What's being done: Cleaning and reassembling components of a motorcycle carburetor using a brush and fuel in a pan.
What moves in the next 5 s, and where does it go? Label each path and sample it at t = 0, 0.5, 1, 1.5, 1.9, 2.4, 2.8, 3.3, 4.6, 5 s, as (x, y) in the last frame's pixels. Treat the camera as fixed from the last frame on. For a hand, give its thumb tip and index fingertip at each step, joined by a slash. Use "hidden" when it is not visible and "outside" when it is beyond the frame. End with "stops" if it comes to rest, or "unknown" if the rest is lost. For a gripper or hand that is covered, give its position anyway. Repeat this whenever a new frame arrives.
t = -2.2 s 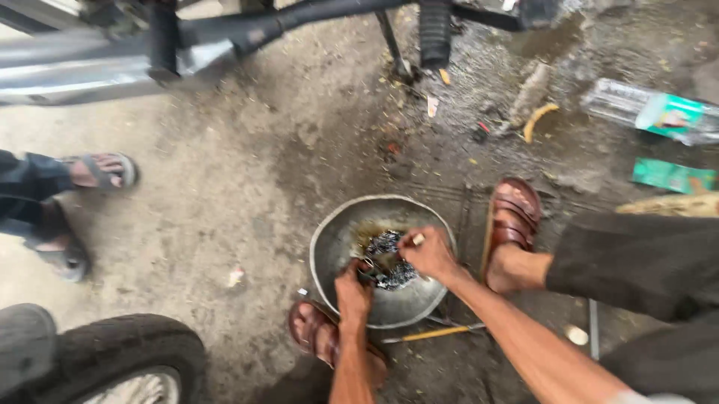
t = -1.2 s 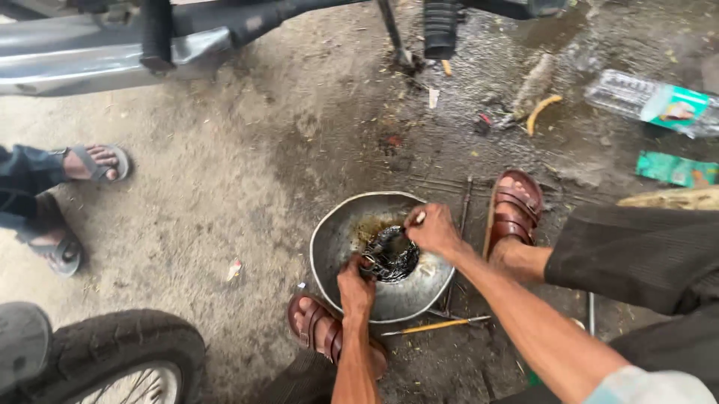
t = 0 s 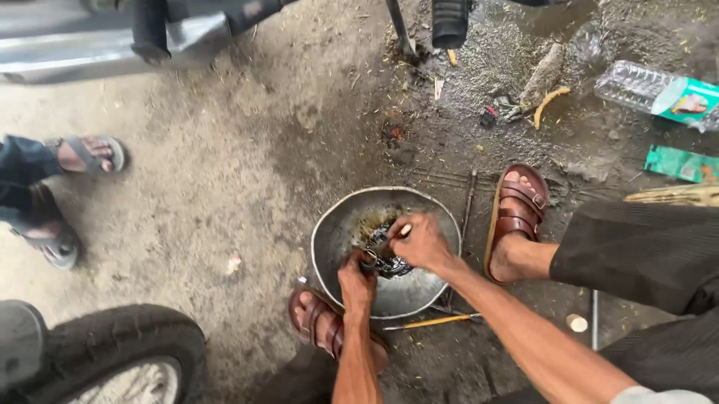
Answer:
red-handled wide paintbrush: (393, 238) (399, 236) (403, 239) (403, 233) (402, 229) (401, 236) (396, 239) (401, 235) (411, 237) (411, 235)
left hand: (367, 270)/(365, 260) (370, 272)/(367, 258) (373, 276)/(367, 262) (370, 278)/(366, 265) (365, 276)/(365, 264) (365, 274)/(364, 261) (370, 269)/(363, 257) (370, 276)/(367, 267) (370, 279)/(375, 267) (377, 282)/(363, 256)
right hand: (397, 242)/(392, 236) (406, 240)/(400, 233) (409, 240)/(404, 235) (406, 236)/(402, 232) (409, 229)/(404, 223) (407, 241)/(400, 233) (401, 242)/(396, 238) (402, 235)/(403, 229) (417, 236)/(413, 231) (418, 236)/(412, 230)

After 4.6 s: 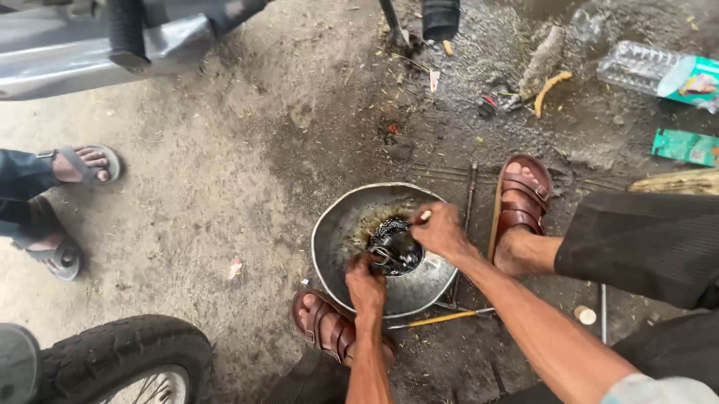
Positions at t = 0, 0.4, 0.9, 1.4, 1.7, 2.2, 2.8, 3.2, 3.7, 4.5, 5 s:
metal carburetor: (380, 256) (382, 257) (388, 259) (389, 259) (389, 261) (389, 256) (379, 247) (370, 249) stops
red-handled wide paintbrush: (411, 228) (411, 226) (395, 227) (401, 226) (401, 229) (402, 226) (427, 215) (409, 229) (393, 230) (407, 235) (389, 237)
left hand: (371, 271)/(375, 258) (378, 274)/(363, 247) (383, 276)/(367, 251) (372, 278)/(366, 250) (375, 273)/(366, 252) (374, 272)/(368, 249) (381, 261)/(366, 248) (366, 250)/(369, 256) (364, 244)/(365, 256) (366, 249)/(373, 261) (362, 246)/(368, 249)
right hand: (418, 226)/(413, 222) (419, 227)/(412, 220) (401, 226)/(396, 222) (414, 227)/(405, 220) (406, 230)/(401, 224) (413, 226)/(404, 222) (431, 216)/(428, 211) (409, 229)/(409, 222) (393, 230)/(393, 225) (412, 233)/(414, 228) (393, 237)/(389, 230)

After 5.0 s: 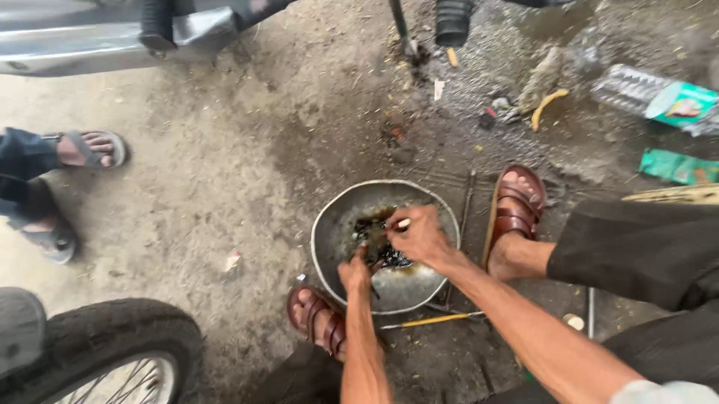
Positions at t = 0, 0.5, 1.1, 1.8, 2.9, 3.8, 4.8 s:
metal carburetor: (367, 244) (369, 244) (371, 242) (389, 247) (364, 262) (334, 305) (339, 291)
red-handled wide paintbrush: (390, 232) (407, 208) (417, 205) (430, 217) (439, 306) stops
long thin yellow paintbrush: (434, 320) (434, 320) (434, 320) (434, 320) (434, 320) (510, 272) (451, 348)
left hand: (362, 243)/(367, 246) (362, 249)/(358, 248) (368, 264)/(352, 240) (381, 273)/(374, 250) (356, 275)/(349, 250) (372, 325)/(329, 284) (367, 311)/(328, 263)
right hand: (393, 232)/(389, 226) (408, 215)/(408, 209) (419, 209)/(416, 209) (428, 211)/(428, 212) (458, 304)/(452, 302) (439, 304)/(459, 297) (407, 367)/(426, 378)

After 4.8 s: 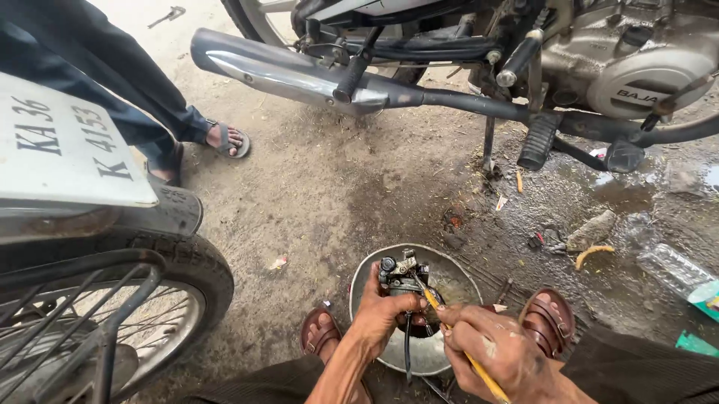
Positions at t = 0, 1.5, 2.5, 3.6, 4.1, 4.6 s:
metal carburetor: (402, 283) (413, 271) (417, 279) (411, 277) stops
long thin yellow paintbrush: (472, 359) (561, 324) (548, 337) (528, 362) (527, 357) (538, 356)
left hand: (422, 301)/(398, 264) (428, 291)/(385, 245) (434, 309)/(399, 252) (422, 315)/(386, 253) (434, 314)/(397, 260) (424, 303)/(398, 256)
right hand: (446, 339)/(463, 342) (462, 295)/(462, 288) (460, 306)/(465, 302) (451, 318)/(456, 318) (452, 321)/(451, 313) (457, 321)/(459, 316)

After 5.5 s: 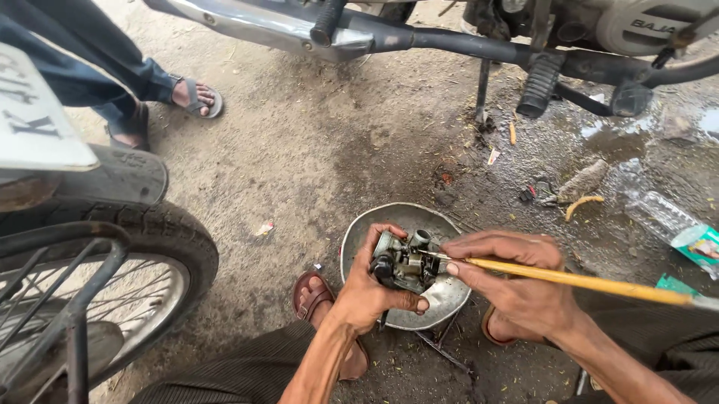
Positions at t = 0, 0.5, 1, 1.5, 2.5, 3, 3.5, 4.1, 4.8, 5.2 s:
long thin yellow paintbrush: (567, 279) (579, 329) (530, 356) (503, 358) (533, 352) (562, 345) (568, 307) (567, 337) (565, 338) (568, 284)
left hand: (427, 306)/(405, 236) (436, 299)/(405, 240) (431, 288)/(393, 232) (437, 285)/(393, 232) (439, 296)/(402, 241) (439, 293)/(408, 242) (380, 248)/(417, 248) (405, 238)/(410, 242) (421, 249)/(411, 232) (402, 239)/(396, 231)
right hand: (456, 269)/(454, 256) (466, 291)/(464, 290) (457, 305)/(467, 300) (448, 302)/(454, 292) (451, 288)/(462, 288) (451, 278)/(461, 278) (467, 267)/(479, 274) (459, 268)/(475, 275) (456, 269)/(470, 277) (458, 266)/(462, 264)

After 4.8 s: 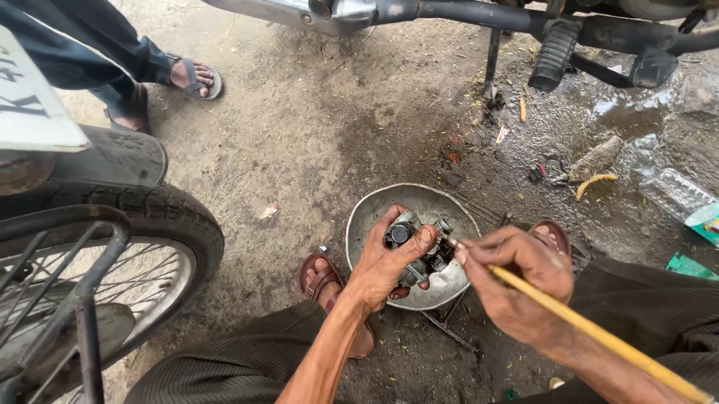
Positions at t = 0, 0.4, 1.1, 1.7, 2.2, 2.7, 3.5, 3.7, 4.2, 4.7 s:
metal carburetor: (418, 248) (415, 251) (412, 239) (410, 241) (408, 239) (413, 245) (416, 241) (405, 235) (390, 216) hidden
long thin yellow paintbrush: (579, 322) (582, 267) (545, 313) (559, 314) (507, 338) (551, 310) (585, 293) (609, 270) (420, 335) hidden
left hand: (429, 232)/(417, 216) (409, 222)/(402, 214) (424, 218)/(387, 214) (413, 211)/(376, 214) (398, 207)/(376, 214) (417, 220)/(397, 220) (438, 278)/(409, 218) (424, 262)/(399, 217) (391, 230)/(377, 193) (448, 186)/(413, 149)
right hand: (464, 253)/(479, 260) (467, 250)/(471, 248) (439, 258)/(453, 255) (443, 264)/(450, 263) (435, 268)/(445, 264) (440, 263)/(444, 256) (455, 254)/(463, 255) (483, 214)/(483, 217) (463, 335)/(458, 328) (479, 230)/(484, 217)

